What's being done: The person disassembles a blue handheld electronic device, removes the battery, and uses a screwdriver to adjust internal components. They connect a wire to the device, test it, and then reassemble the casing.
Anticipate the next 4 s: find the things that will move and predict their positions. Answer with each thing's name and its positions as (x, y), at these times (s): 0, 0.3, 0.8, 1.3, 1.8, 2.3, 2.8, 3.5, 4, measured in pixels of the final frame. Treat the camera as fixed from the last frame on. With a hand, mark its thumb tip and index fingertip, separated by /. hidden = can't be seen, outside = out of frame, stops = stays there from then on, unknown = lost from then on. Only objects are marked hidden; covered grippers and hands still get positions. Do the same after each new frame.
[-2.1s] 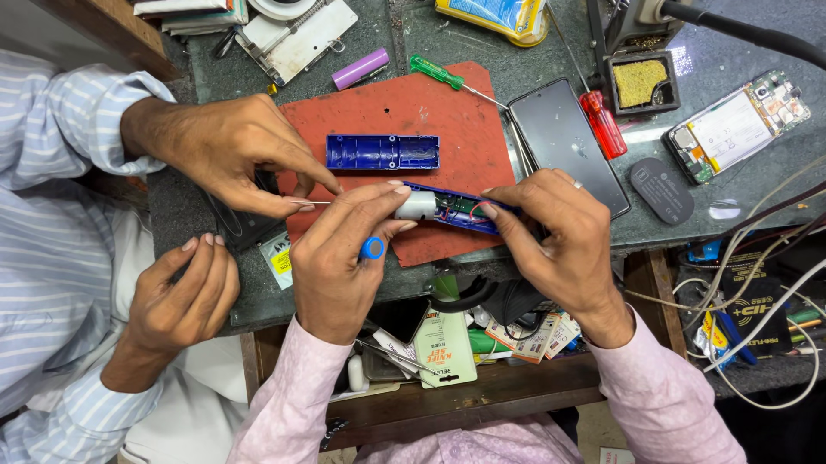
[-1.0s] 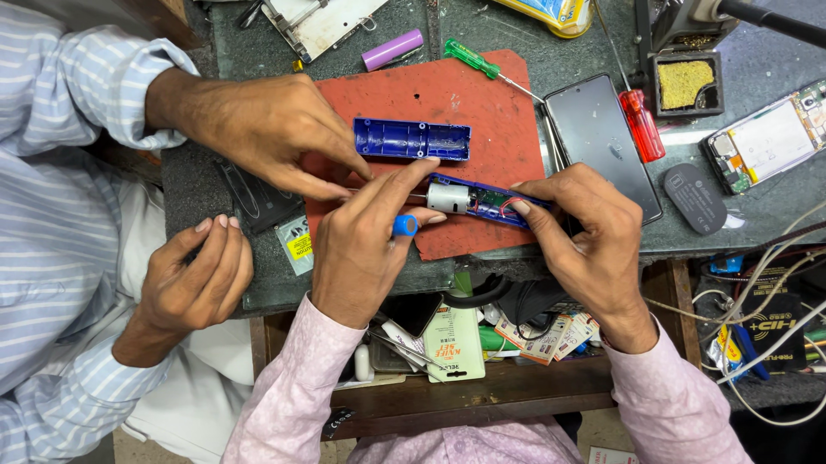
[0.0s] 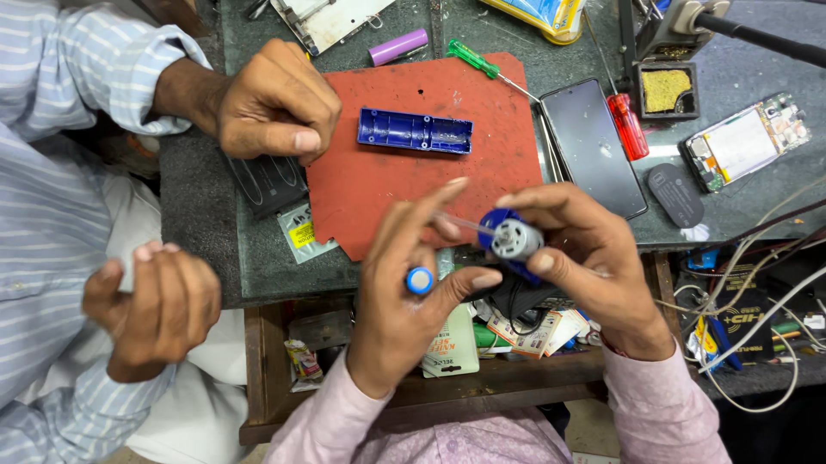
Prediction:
blue device with motor and circuit board: (511, 241) (532, 223) (473, 149) (437, 190) (456, 180) (443, 184) (424, 172) (522, 166) (518, 193)
blue cylindrical battery: (418, 280) (431, 276) (419, 259) (409, 275) (418, 272) (416, 274) (418, 272) (415, 246) (409, 262)
left hand: (504, 275)/(469, 193) (515, 254)/(515, 189) (448, 170)/(452, 112) (431, 195)/(435, 141) (443, 197)/(449, 147) (428, 193)/(438, 144) (441, 191)/(422, 130) (487, 152)/(486, 132) (504, 183)/(503, 163)
right hand: (531, 264)/(520, 215) (548, 245)/(542, 201) (480, 170)/(502, 125) (455, 208)/(470, 170) (470, 191)/(483, 162) (455, 193)/(469, 167) (435, 189)/(455, 167) (509, 181)/(529, 144) (505, 208)/(531, 171)

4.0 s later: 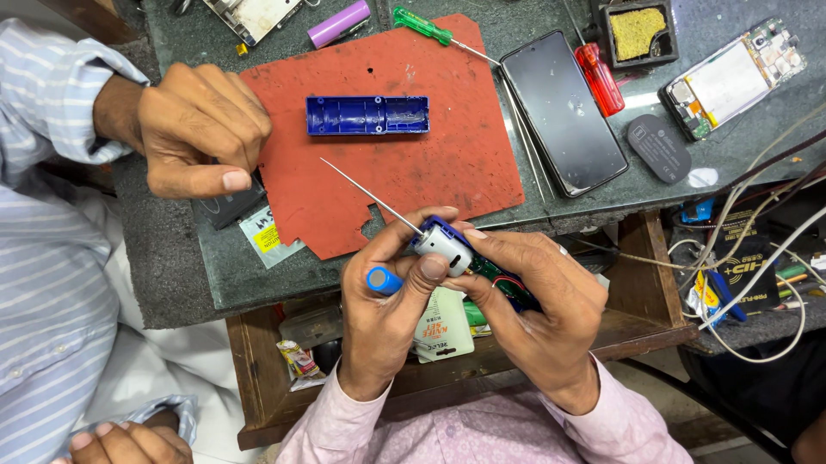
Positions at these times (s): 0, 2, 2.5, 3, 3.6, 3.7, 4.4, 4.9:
blue device with motor and circuit board: (467, 260) (251, 310) (221, 313) (190, 356) (275, 402) (278, 398) (307, 409) (328, 403)
blue cylindrical battery: (383, 280) (433, 106) stops
left hand: (444, 258)/(449, 213) (227, 296)/(282, 258) (202, 320)/(243, 281) (180, 387)/(243, 323) (271, 432)/(299, 367) (282, 435)/(302, 370) (306, 446)/(329, 380) (314, 440)/(348, 375)

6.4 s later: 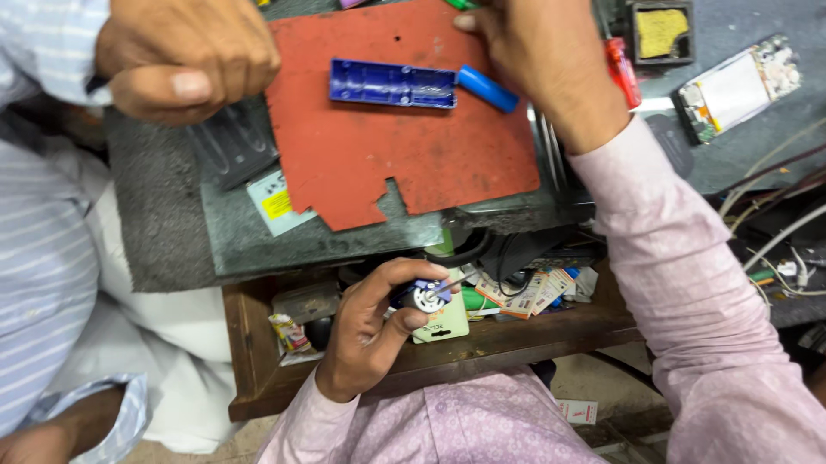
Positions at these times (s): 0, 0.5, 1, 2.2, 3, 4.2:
blue device with motor and circuit board: (425, 295) (398, 301) (404, 317) (414, 306) (420, 295) (420, 279)
green-handled screwdriver: (465, 4) (538, 217) (495, 278) (491, 270) (488, 258) (485, 242)
left hand: (420, 311)/(432, 270) (398, 324)/(416, 282) (410, 333)/(426, 291) (419, 323)/(437, 284) (421, 308)/(439, 275) (422, 294)/(438, 262)
right hand: (474, 23)/(487, 9) (525, 219)/(576, 138) (488, 284)/(509, 229) (499, 262)/(503, 216) (515, 249)/(502, 218) (518, 219)/(502, 202)

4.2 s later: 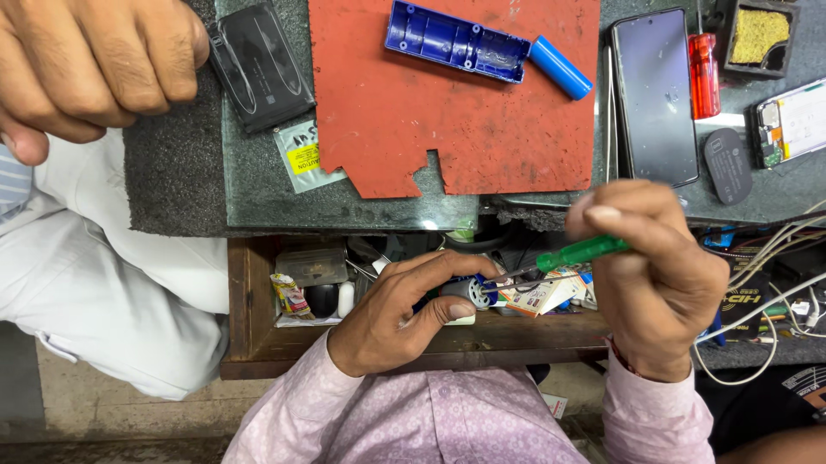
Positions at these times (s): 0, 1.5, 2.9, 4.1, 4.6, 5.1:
blue device with motor and circuit board: (470, 291) (464, 289) (460, 285) (455, 282) stops
green-handled screwdriver: (547, 262) (540, 265) (539, 265) (538, 243) (537, 244) (595, 208)
left hand: (474, 310)/(490, 274) (468, 305)/(484, 270) (464, 301)/(483, 266) (474, 303)/(481, 256) stops
right hand: (622, 256)/(599, 230) (600, 255)/(583, 226) (595, 262)/(588, 234) (590, 223)/(575, 204) (585, 224)/(573, 206) (665, 180)/(657, 165)

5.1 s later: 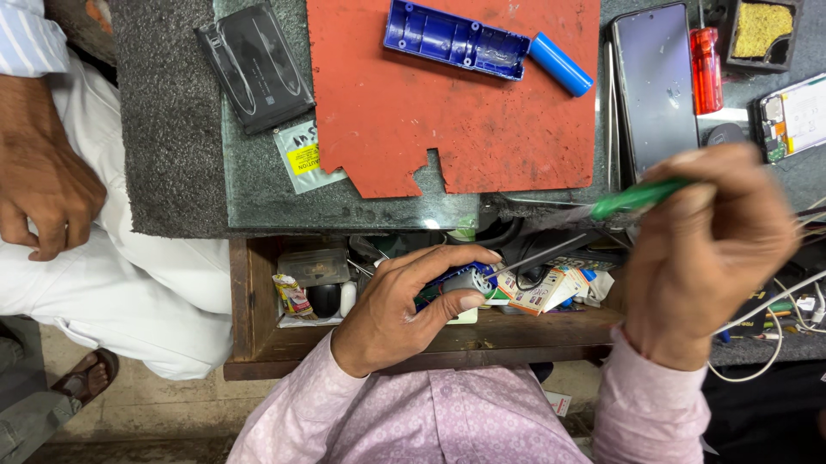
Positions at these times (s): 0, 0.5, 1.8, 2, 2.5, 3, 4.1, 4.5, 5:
blue device with motor and circuit board: (462, 282) (447, 286) (492, 141) (497, 145) (502, 152) (497, 149) stops
blue cylindrical battery: (560, 64) (560, 64) (560, 64) (560, 64) (560, 64) (560, 64) (596, 122) (569, 206) (525, 193)
green-handled screwdriver: (601, 209) (592, 27) (597, 6) stops
left hand: (480, 302)/(489, 258) (448, 286)/(455, 212) (568, 184)/(559, 127) (578, 167)/(580, 108) (556, 172)/(554, 150) (531, 169)/(526, 147) (514, 167)/(508, 147) (532, 182)/(538, 153) (551, 202)/(560, 160)
right hand: (675, 182)/(666, 167) (630, 86)/(629, 65) (592, 165)/(622, 118) (609, 146)/(614, 102) (665, 194)/(663, 166) (649, 222)/(656, 219) (667, 130)/(690, 102) (629, 219)/(665, 173) (576, 206)/(606, 166)

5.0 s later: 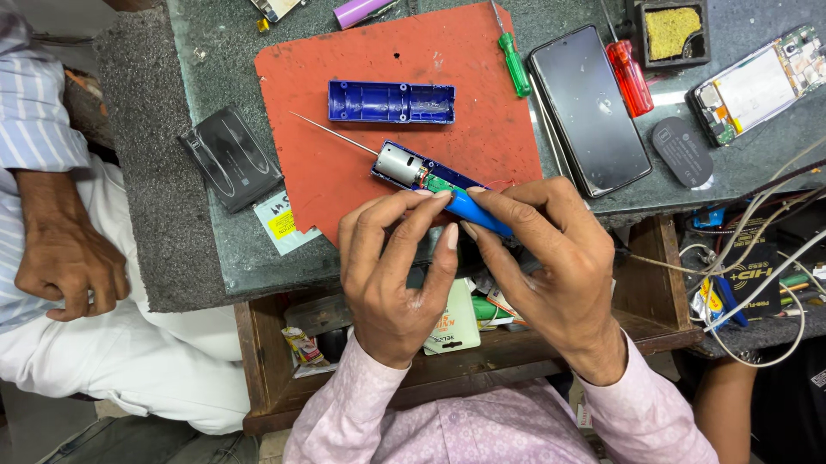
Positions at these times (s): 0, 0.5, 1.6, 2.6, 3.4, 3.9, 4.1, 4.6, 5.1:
blue device with motor and circuit board: (434, 180) (436, 180) (436, 180) (436, 180) (436, 180) (436, 180) (438, 188) (417, 195) (418, 202)
blue cylindrical battery: (479, 214) (461, 219) (471, 218) (427, 229) (427, 227) (432, 234) (430, 242) (415, 236) (419, 244)
left hand: (449, 228)/(441, 193) (470, 253)/(420, 202) (486, 246)/(423, 179) (459, 256)/(413, 207) (467, 248)/(424, 198) (464, 256)/(418, 199) (459, 266)/(418, 211) (430, 264)/(380, 199) (428, 262)/(369, 182)
right hand: (475, 226)/(481, 191) (455, 234)/(452, 197) (467, 231)/(486, 216) (485, 227)/(485, 207) (485, 233)/(495, 219) (512, 194)/(517, 168) (471, 211)/(487, 152) (446, 214)/(448, 190) (418, 214)/(434, 179)

